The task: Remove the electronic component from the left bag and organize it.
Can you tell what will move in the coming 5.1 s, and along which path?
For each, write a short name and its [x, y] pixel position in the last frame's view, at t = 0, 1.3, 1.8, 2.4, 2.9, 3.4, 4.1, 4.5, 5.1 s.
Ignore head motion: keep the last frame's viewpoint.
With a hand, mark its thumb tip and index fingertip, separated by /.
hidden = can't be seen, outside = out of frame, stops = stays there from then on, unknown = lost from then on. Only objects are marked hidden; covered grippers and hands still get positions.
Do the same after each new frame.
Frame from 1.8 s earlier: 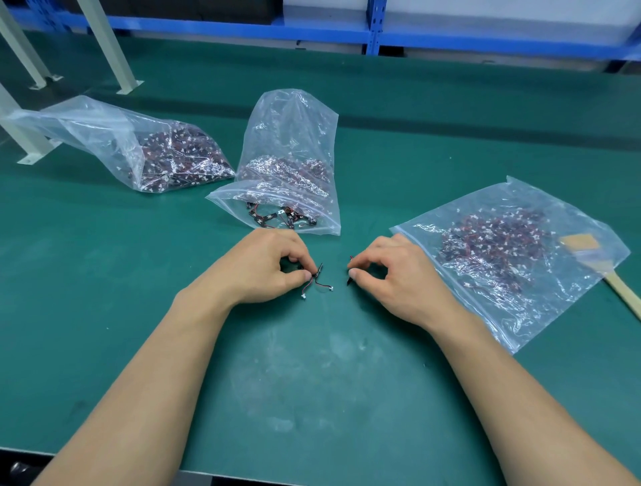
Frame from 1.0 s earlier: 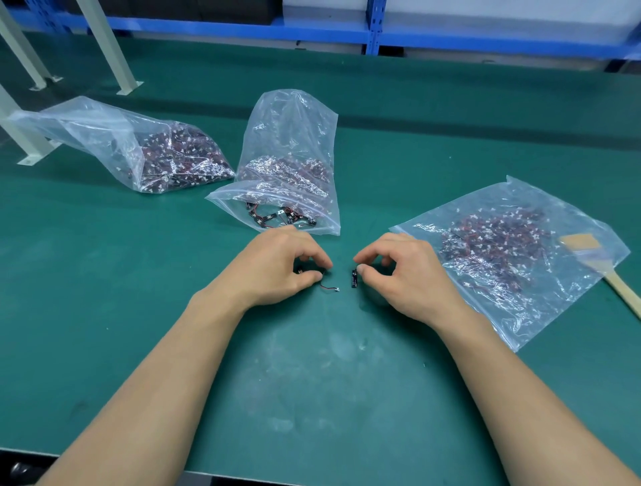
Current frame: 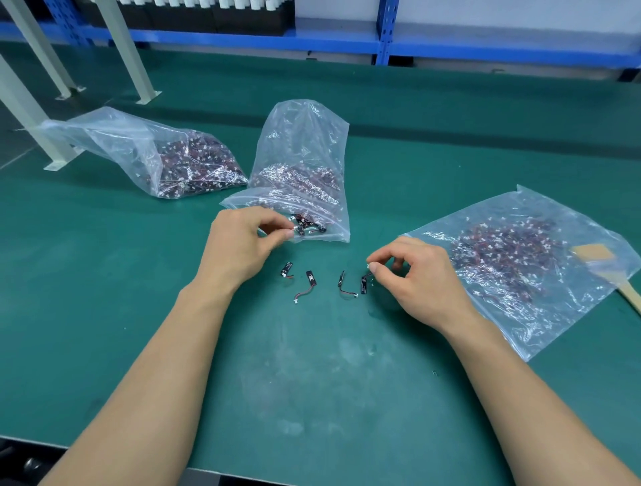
small black wired component: [295, 229] [269, 265] stops
small black wired component: hidden hidden hidden hidden hidden hidden [274, 289] [249, 310] [249, 310]
left hand: [291, 233]/[291, 229] [276, 252]/[277, 242] [285, 228]/[300, 209] [300, 228]/[296, 213] [294, 231]/[295, 222] [282, 216]/[296, 213] [264, 277]/[278, 264] [274, 248]/[276, 244] [283, 227]/[286, 225]

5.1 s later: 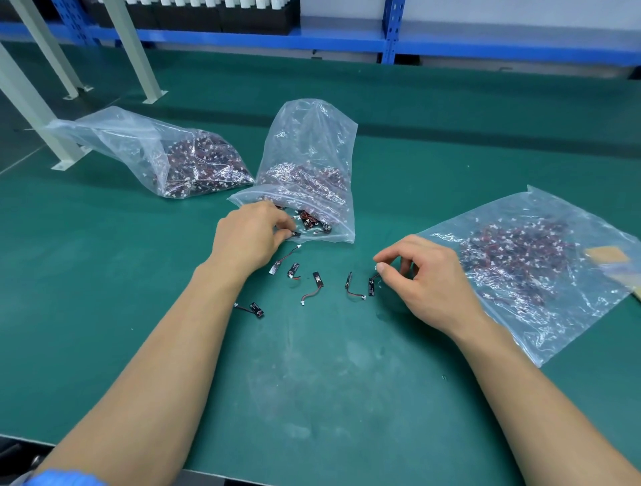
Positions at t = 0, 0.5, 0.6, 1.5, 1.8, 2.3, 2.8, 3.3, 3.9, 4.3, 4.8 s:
left hand: [289, 227]/[293, 225] [290, 223]/[292, 202] [289, 228]/[298, 207] [289, 219]/[297, 215] [292, 229]/[300, 221] [297, 228]/[295, 230] [313, 221]/[307, 227] [317, 221]/[315, 223] [316, 226]/[307, 229] [316, 227]/[308, 232] [312, 219]/[315, 218]

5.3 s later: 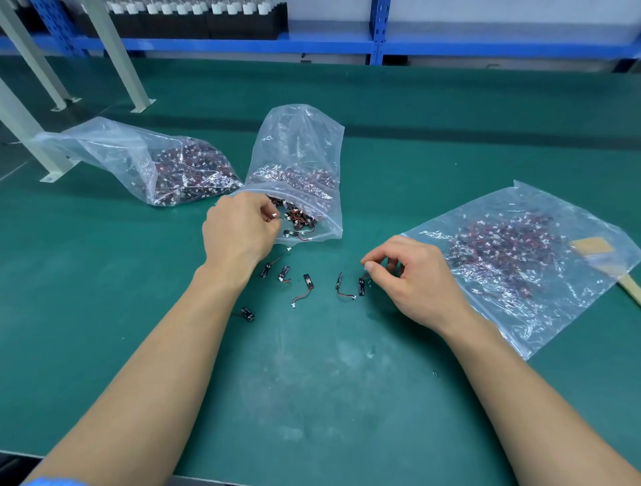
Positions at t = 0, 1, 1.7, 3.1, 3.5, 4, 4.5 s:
small black wired component: hidden hidden [328, 309] [304, 334] stops
left hand: [272, 216]/[276, 215] [325, 286]/[323, 278] [321, 316]/[335, 302] [305, 312]/[304, 295] [275, 238]/[278, 238] [290, 230]/[294, 219] [281, 236]/[294, 232]
right hand: [371, 264]/[366, 269] [329, 288]/[329, 282] [353, 316]/[353, 320] [365, 307]/[373, 321] [371, 293]/[393, 307] [373, 271]/[382, 289] [372, 268]/[382, 287]

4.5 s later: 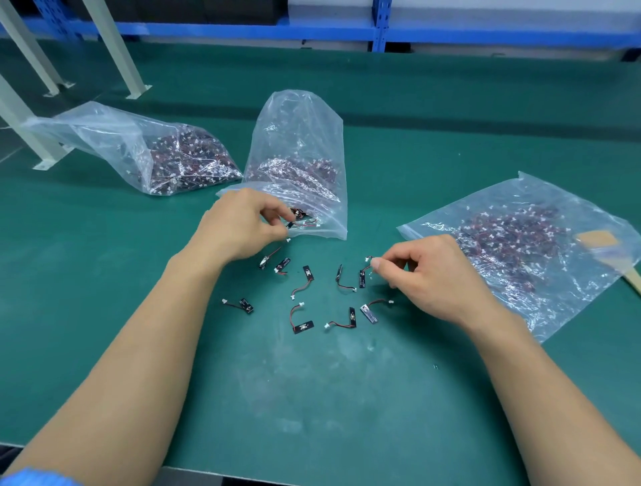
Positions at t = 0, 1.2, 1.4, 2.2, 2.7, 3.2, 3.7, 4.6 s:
small black wired component: [294, 222] [279, 307] stops
left hand: [280, 226]/[294, 222] [261, 321]/[259, 289] [265, 320]/[270, 283] [272, 255]/[271, 245] [277, 261]/[274, 251] [273, 263]/[273, 252] [274, 260]/[274, 251] [271, 247]/[271, 246]
right hand: [373, 260]/[383, 279] [378, 255]/[382, 276] [378, 254]/[382, 278] [370, 261]/[377, 274] [357, 276]/[367, 273] [361, 278]/[366, 274] [363, 275]/[368, 274] [364, 267]/[369, 274]

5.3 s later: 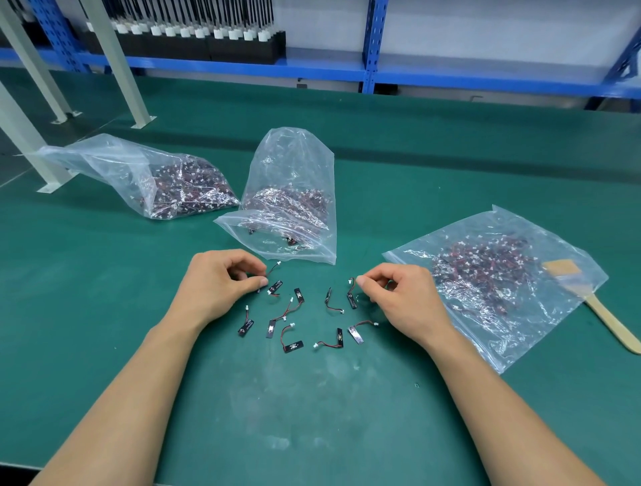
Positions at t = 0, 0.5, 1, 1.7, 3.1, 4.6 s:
left hand: [265, 285]/[264, 275] [261, 271]/[262, 270] [262, 271]/[262, 270] [257, 267]/[258, 266] [238, 260]/[257, 256] [297, 314]/[300, 266]
right hand: [358, 278]/[361, 290] [358, 278]/[360, 289] [358, 278]/[360, 292] [365, 266]/[366, 282] [420, 289]/[419, 283] [424, 277]/[417, 280]

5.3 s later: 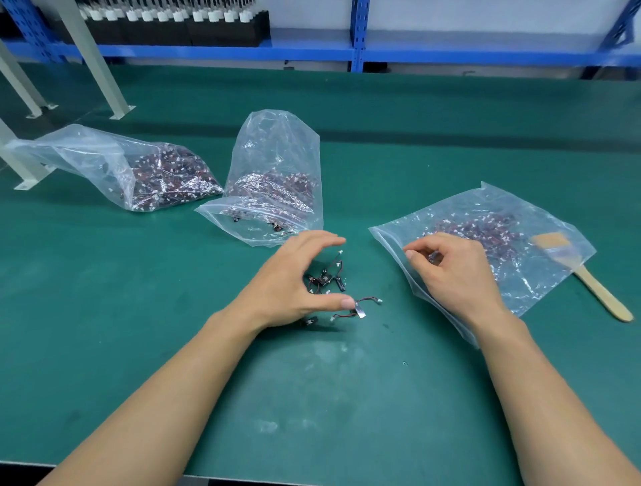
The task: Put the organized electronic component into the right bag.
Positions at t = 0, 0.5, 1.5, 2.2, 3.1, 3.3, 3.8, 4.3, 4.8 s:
small black wired component: [359, 310] [359, 292] hidden hidden hidden hidden hidden hidden hidden
left hand: [352, 303]/[345, 241] [366, 298]/[340, 274] [406, 253]/[398, 271] [420, 255]/[435, 264] [361, 285]/[362, 281] [379, 281]/[380, 280] [420, 290]/[416, 289] [408, 301]/[423, 277] [275, 237]/[279, 233]
right hand: [410, 252]/[403, 255] [411, 251]/[404, 254] [420, 238]/[415, 240] [424, 233]/[415, 234] [420, 239]/[413, 241] [420, 238]/[413, 240] [418, 239]/[411, 241] [410, 247]/[408, 252] [395, 282]/[390, 263]

